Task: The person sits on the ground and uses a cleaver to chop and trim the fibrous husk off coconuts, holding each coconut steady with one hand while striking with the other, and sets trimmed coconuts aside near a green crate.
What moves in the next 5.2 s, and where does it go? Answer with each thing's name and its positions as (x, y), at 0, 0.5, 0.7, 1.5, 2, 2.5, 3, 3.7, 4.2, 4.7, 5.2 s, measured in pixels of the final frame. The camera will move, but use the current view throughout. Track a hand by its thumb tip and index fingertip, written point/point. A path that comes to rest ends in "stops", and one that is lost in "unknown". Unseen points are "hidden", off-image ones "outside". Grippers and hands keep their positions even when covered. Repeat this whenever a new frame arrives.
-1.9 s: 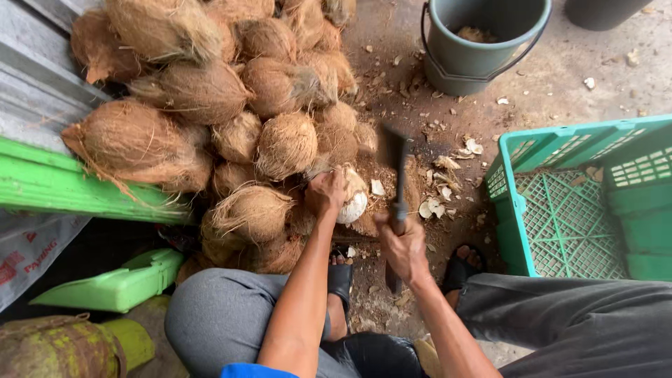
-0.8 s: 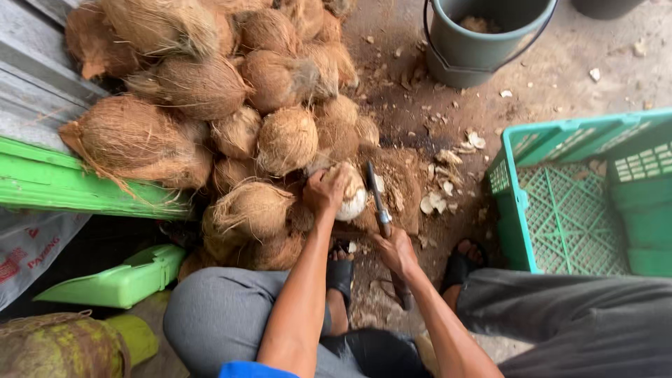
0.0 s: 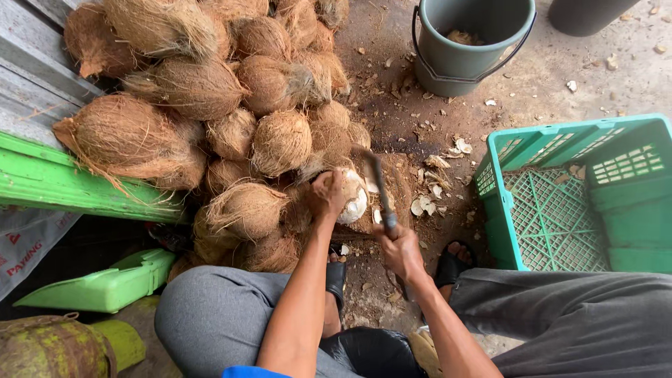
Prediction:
wooden-handled cleaver: (388, 216) (383, 216) (380, 220) (381, 221) (381, 220) (398, 217) (384, 218) (375, 220) (395, 208) (382, 220) (387, 214)
left hand: (334, 168)/(336, 176) (333, 168)/(337, 184) (337, 171)/(338, 182) (341, 171)/(339, 183) (340, 172)/(341, 181) (346, 173)/(340, 184) (328, 175)/(327, 179) (331, 177)/(331, 193) stops
right hand: (379, 224)/(385, 240) (371, 229)/(378, 244) (375, 223)/(384, 241) (378, 227)/(384, 238) (376, 236)/(376, 244) (379, 227)/(386, 241) (373, 230)/(381, 244) (373, 233)/(379, 246) (389, 227)/(389, 231) (375, 240)/(375, 245) (373, 229)/(375, 239)

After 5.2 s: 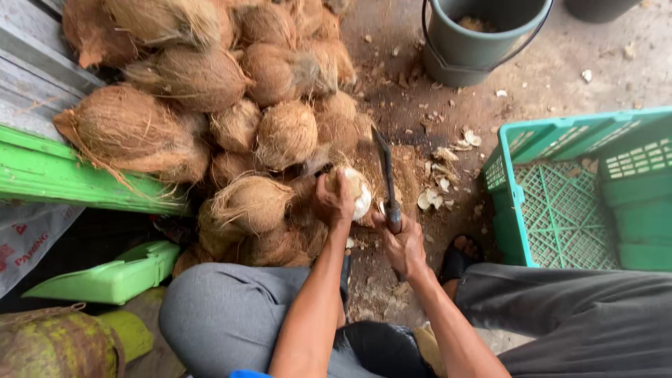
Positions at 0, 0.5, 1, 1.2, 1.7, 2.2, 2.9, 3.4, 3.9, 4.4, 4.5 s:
wooden-handled cleaver: (393, 208) (400, 205) (385, 215) (401, 204) (394, 204) (389, 216) (400, 200) (401, 200) (380, 211) (375, 210) (375, 208)
partly peeled white coconut: (350, 193) (347, 196) (345, 195) (346, 196) (344, 195) (331, 193) (345, 191) stops
left hand: (340, 173)/(334, 181) (338, 175)/(328, 178) (338, 176)/(332, 176) (340, 176)/(331, 174) (340, 175)/(320, 171) (324, 176)/(316, 178) (332, 165)/(333, 177) (330, 167)/(333, 183) (334, 165)/(336, 179) (334, 165)/(333, 184) (336, 171)/(337, 184)
right hand: (378, 223)/(380, 233) (385, 219)/(390, 229) (372, 234)/(386, 244) (382, 219)/(389, 233) (379, 223)/(386, 233) (380, 228)/(384, 237) (386, 215)/(390, 228) (382, 210)/(386, 225) (372, 217)/(379, 236) stops

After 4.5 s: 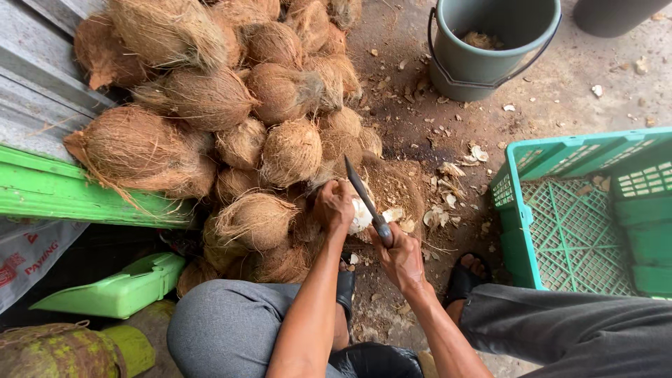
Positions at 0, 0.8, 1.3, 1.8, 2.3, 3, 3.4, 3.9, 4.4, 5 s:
wooden-handled cleaver: (380, 223) (391, 217) (404, 216) (388, 230) (407, 215) (386, 226) (385, 223) (385, 234) (389, 227) (384, 232)
left hand: (341, 184)/(342, 197) (343, 180)/(343, 195) (342, 178)/(344, 191) (345, 179)/(347, 189) (348, 181)/(338, 185) (342, 178)/(343, 186) (345, 181)/(337, 184) (344, 189)/(337, 189) (336, 184)/(333, 195) (337, 188)/(339, 200)
right hand: (377, 233)/(387, 248) (384, 227)/(392, 244) (389, 227)/(396, 245) (381, 236)/(386, 250) (397, 230)/(402, 241) (379, 238)/(382, 250) (377, 237)/(382, 248) (374, 250)/(387, 266) (379, 243)/(386, 254) (382, 234)/(385, 250)

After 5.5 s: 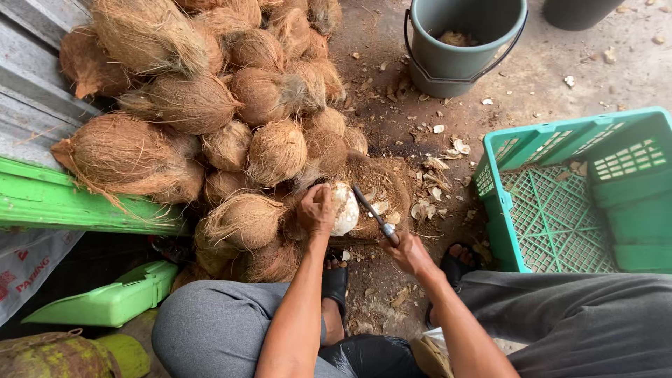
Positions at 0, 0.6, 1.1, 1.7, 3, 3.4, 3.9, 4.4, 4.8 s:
wooden-handled cleaver: (387, 230) (369, 228) (376, 233) (373, 233) (379, 231) (390, 215) (386, 227) (390, 216) (382, 224)
left hand: (324, 183)/(326, 189) (317, 183)/(322, 194) (323, 185)/(324, 189) (345, 193)/(323, 187) (330, 188)/(319, 198) (335, 186)/(318, 189) (331, 192)/(320, 187) (339, 193)/(328, 187) (338, 194)/(331, 186)
right hand: (383, 245)/(391, 253) (364, 242)/(368, 253) (370, 249)/(370, 252) (362, 247)/(367, 257) (369, 246)/(377, 257) (375, 227)/(385, 242) (379, 247)/(390, 256) (375, 231)/(385, 245) (374, 243)/(384, 251)

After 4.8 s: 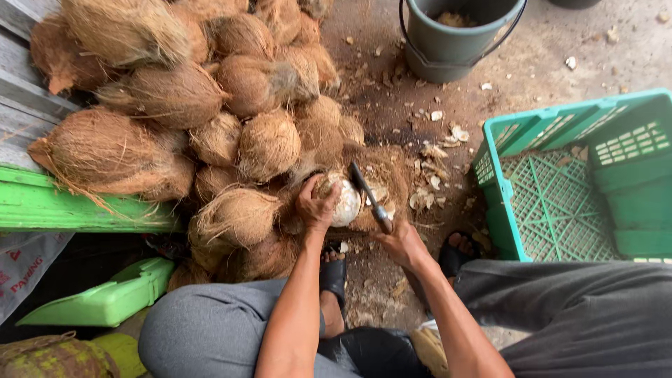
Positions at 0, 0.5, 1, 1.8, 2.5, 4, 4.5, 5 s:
wooden-handled cleaver: (380, 214) (388, 216) (377, 229) (389, 210) (385, 197) (376, 205) (382, 205) (391, 207)
left hand: (335, 185)/(328, 177) (346, 184)/(332, 171) (334, 178)/(312, 173) (349, 202)/(322, 175) (324, 172)/(323, 181) (328, 174)/(328, 184) (345, 179)/(321, 181) (325, 176)/(324, 188)
right hand: (372, 234)/(383, 241) (378, 233)/(384, 236) (367, 241)/(375, 253) (380, 223)/(388, 229) (373, 213)/(376, 223) (364, 219)/(371, 234) (370, 222)/(377, 235) (377, 216)/(386, 231)

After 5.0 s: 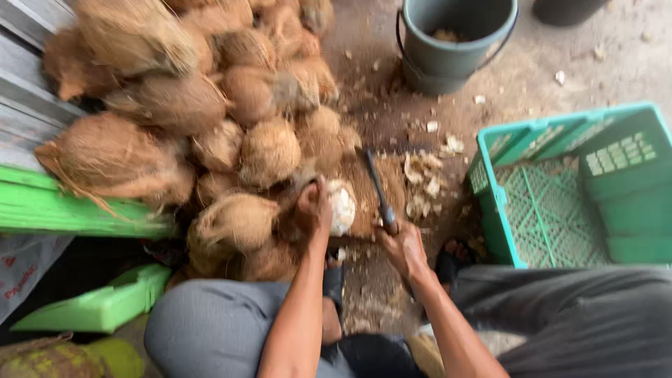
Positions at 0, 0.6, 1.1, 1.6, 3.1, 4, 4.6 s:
wooden-handled cleaver: (387, 214) (376, 220) (382, 223) (371, 221) (373, 220) (384, 212) (372, 229)
left hand: (323, 184)/(321, 196) (336, 180)/(329, 189) (323, 178)/(331, 187) (323, 179)/(327, 189) (327, 179)/(332, 192) (339, 187)/(322, 182) (319, 180)/(322, 192)
right hand: (374, 223)/(383, 238) (369, 229)/(376, 242) (370, 231)/(375, 231) (364, 232)/(374, 248) (370, 225)/(376, 240) (373, 227)/(377, 239) (364, 240)/(371, 252)

